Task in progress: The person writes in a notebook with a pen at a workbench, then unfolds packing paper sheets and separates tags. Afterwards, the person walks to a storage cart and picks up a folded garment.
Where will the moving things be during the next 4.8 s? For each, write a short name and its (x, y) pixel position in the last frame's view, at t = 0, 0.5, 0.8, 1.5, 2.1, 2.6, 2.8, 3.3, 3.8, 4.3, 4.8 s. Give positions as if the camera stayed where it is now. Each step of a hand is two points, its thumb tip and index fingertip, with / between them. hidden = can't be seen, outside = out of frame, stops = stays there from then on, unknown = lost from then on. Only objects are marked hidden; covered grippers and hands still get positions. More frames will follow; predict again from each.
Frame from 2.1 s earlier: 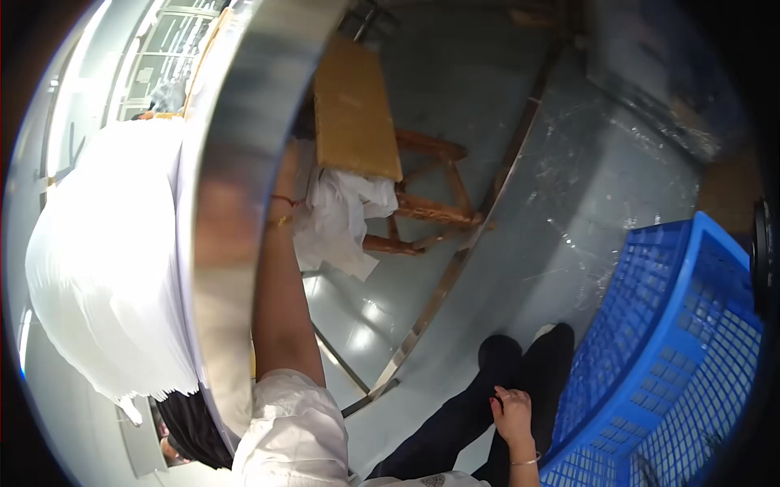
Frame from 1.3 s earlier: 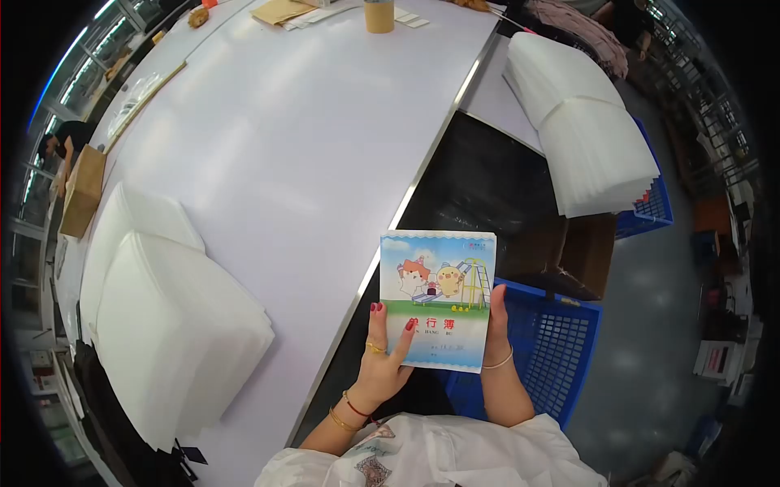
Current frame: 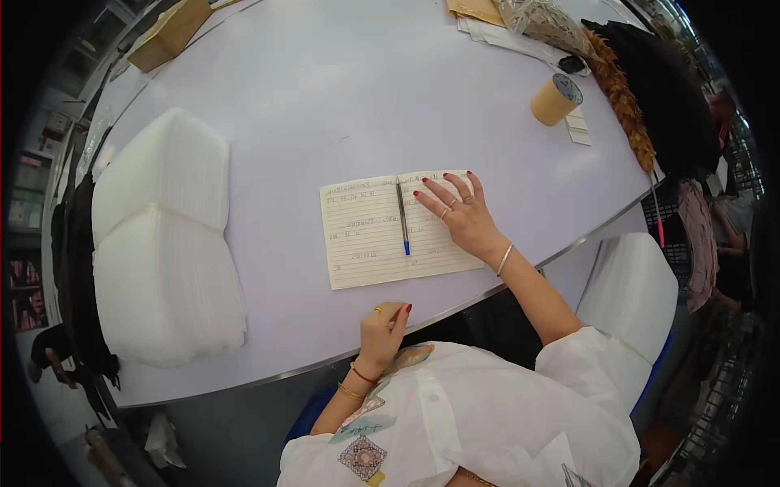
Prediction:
lined notebook with cartoon cover: (403, 231) (395, 228) (389, 200) (384, 200) (394, 202) (393, 201) (393, 202) (394, 203) (388, 209) (385, 215) (375, 218)
pen with blue end: (402, 219) (471, 196) (465, 193) (456, 197) hidden hidden hidden hidden (461, 199) (451, 197) (435, 190)
left hand: (409, 312)/(410, 302) (431, 269)/(426, 248) (435, 239)/(429, 219) (371, 237)/(339, 223) unknown
right hand: (451, 203)/(433, 184) (456, 185)/(455, 181) (465, 182)/(462, 165) (443, 199)/(448, 172) (450, 200)/(446, 174) (453, 199)/(448, 175) (454, 198)/(448, 174) (455, 197)/(450, 174) (444, 203)/(447, 173) (436, 198)/(440, 168) (427, 184)/(422, 158)

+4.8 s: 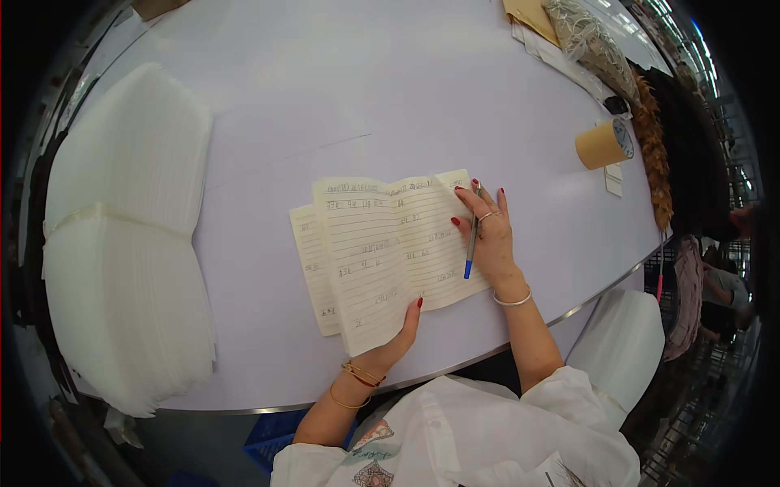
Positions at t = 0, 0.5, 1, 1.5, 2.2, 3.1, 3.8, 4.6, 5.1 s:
lined notebook with cartoon cover: (390, 253) (413, 258) (434, 285) (402, 279) (386, 282) hidden (389, 281) stops
pen with blue end: (473, 234) (539, 264) (467, 290) (411, 253) (405, 253) (411, 254) (417, 246) stops
left hand: (419, 305)/(408, 276) (441, 319)/(444, 283) (366, 286)/(378, 263) (352, 273)/(341, 271) (343, 268)/(335, 281) unknown
right hand: (460, 218)/(463, 188) (512, 242)/(502, 230) (453, 299)/(413, 284) (366, 235)/(368, 232) (361, 248)/(364, 248) (368, 246)/(371, 248) (370, 240)/(377, 239) (374, 240)/(380, 242) (377, 237)/(382, 242)

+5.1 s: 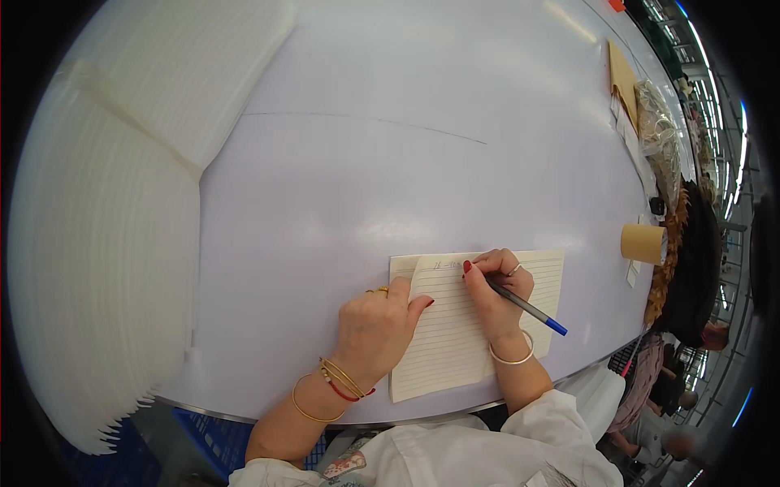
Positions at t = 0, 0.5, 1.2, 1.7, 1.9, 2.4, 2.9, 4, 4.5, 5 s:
lined notebook with cartoon cover: (473, 324) (473, 324) (499, 322) (492, 316) (491, 316) (490, 313) (488, 312) (489, 314) (489, 314) hidden
pen with blue end: (519, 302) (516, 306) (558, 282) (503, 306) (502, 312) (499, 310) (497, 307) (510, 299) (504, 306) (503, 302)
right hand: (468, 268)/(475, 276) (469, 268)/(475, 276) (506, 262)/(515, 264) (455, 279)/(463, 278) (452, 281)/(459, 281) (445, 278)/(450, 280) (444, 278)/(448, 281) (452, 278)/(458, 279) stops

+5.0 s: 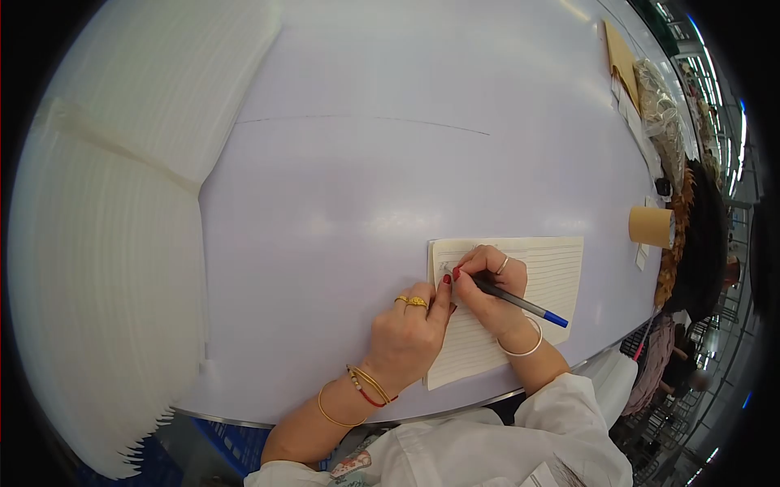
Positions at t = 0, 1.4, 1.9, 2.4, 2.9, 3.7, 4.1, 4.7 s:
pen with blue end: (512, 298) (554, 282) (545, 291) (546, 290) (545, 288) (547, 282) stops
right hand: (459, 276)/(464, 277) (502, 260)/(508, 252) (490, 269)/(498, 272) (492, 268)/(499, 271) (493, 269)/(498, 269) (494, 269)/(500, 270) stops

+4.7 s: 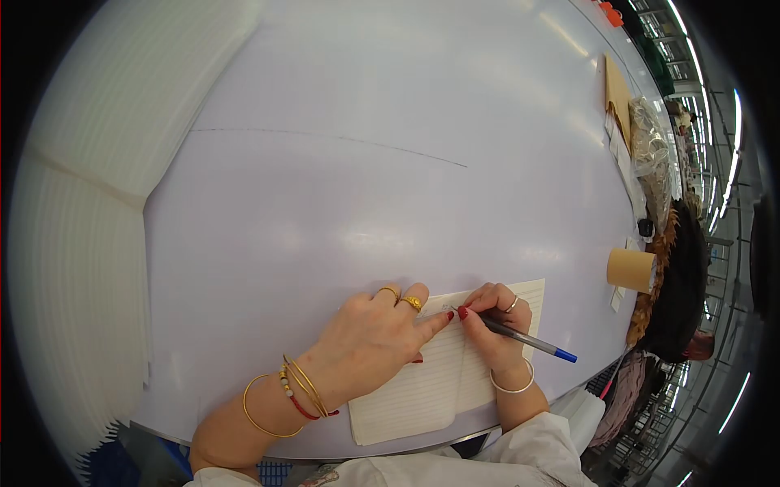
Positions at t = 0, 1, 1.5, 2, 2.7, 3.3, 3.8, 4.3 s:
pen with blue end: (518, 336) (517, 334) (521, 333) (520, 334) (539, 321) (534, 330) (525, 337) (527, 338)
left hand: (415, 347)/(435, 312) (416, 344)/(443, 311) (414, 344)/(433, 311) (410, 342)/(434, 310) (412, 340)/(436, 309) (428, 348)/(458, 312) (429, 345)/(460, 310) unknown
right hand: (459, 316)/(469, 317) (458, 316)/(466, 319) (460, 313)/(468, 317) (463, 310)/(471, 314) (470, 309)/(481, 311) (475, 312)/(485, 312) (470, 317)/(477, 317) (471, 319)/(478, 318)

